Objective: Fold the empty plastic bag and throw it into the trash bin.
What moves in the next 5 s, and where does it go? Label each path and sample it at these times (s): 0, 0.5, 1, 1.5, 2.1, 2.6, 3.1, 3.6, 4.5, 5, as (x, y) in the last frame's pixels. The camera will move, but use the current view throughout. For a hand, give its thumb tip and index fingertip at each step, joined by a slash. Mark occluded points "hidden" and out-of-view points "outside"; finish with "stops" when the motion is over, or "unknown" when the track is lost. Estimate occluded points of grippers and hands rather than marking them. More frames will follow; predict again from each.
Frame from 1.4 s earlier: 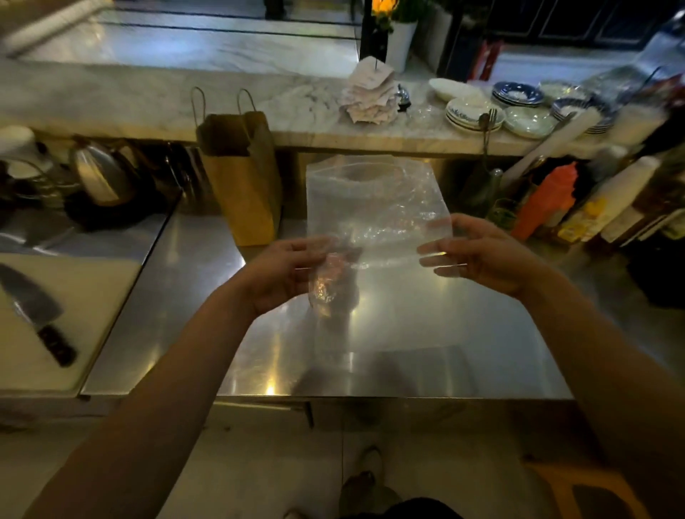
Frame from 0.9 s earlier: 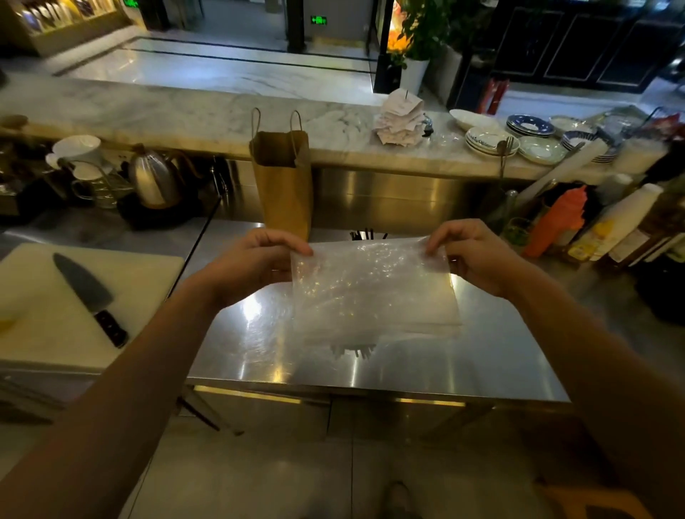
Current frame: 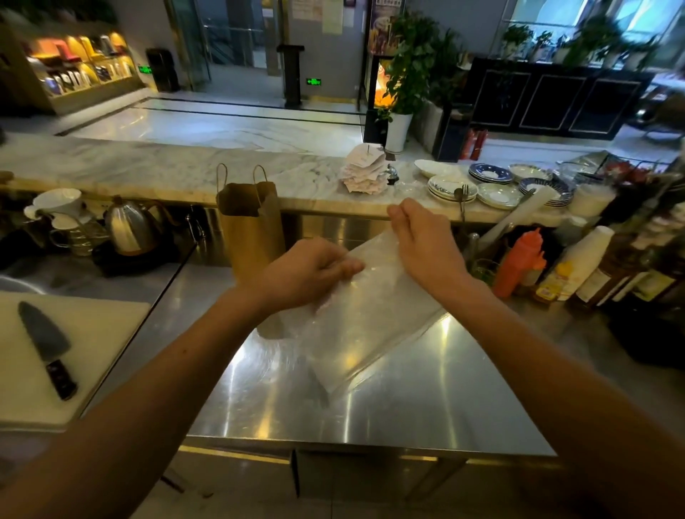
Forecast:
clear plastic bag: (364, 310) (358, 309) (351, 265) (361, 276) (362, 284) (337, 257) (226, 267) outside hidden hidden
left hand: (359, 260)/(347, 282) (356, 278)/(353, 281) (334, 245)/(336, 262) (329, 263)/(338, 245) (327, 241)/(330, 247) (319, 229)/(291, 210) (186, 245)/(194, 241) outside unknown
right hand: (393, 203)/(393, 222) (377, 201)/(379, 214) (375, 263)/(366, 249) (396, 284)/(388, 246) (411, 258)/(403, 262) (356, 216)/(364, 214) (235, 216)/(243, 221) outside unknown

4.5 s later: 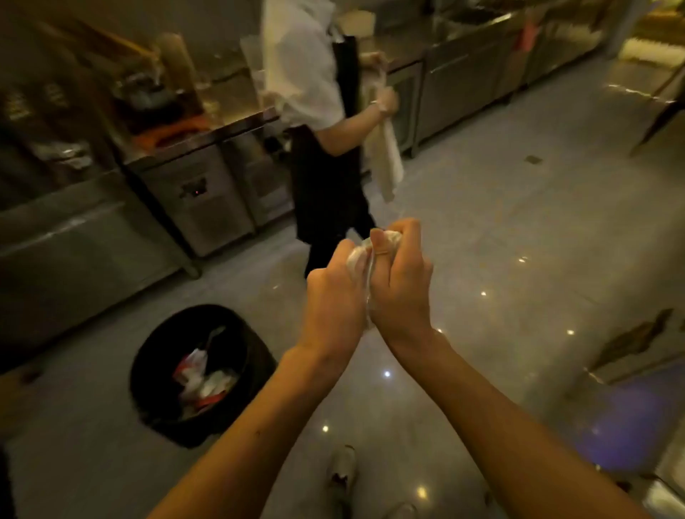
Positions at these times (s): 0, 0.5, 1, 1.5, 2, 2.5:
clear plastic bag: (367, 262) (121, 358) (101, 381) (180, 376) (201, 374) (206, 377)
left hand: (370, 253)/(358, 269) (86, 341)/(106, 344) (68, 381)/(79, 382) (156, 394)/(151, 390) (177, 384)/(175, 381) (187, 384)/(181, 379)
right hand: (365, 233)/(368, 244) (134, 305)/(146, 310) (120, 362)/(128, 356) (201, 357)/(201, 355) (217, 359)/(223, 357) (220, 366)/(226, 362)

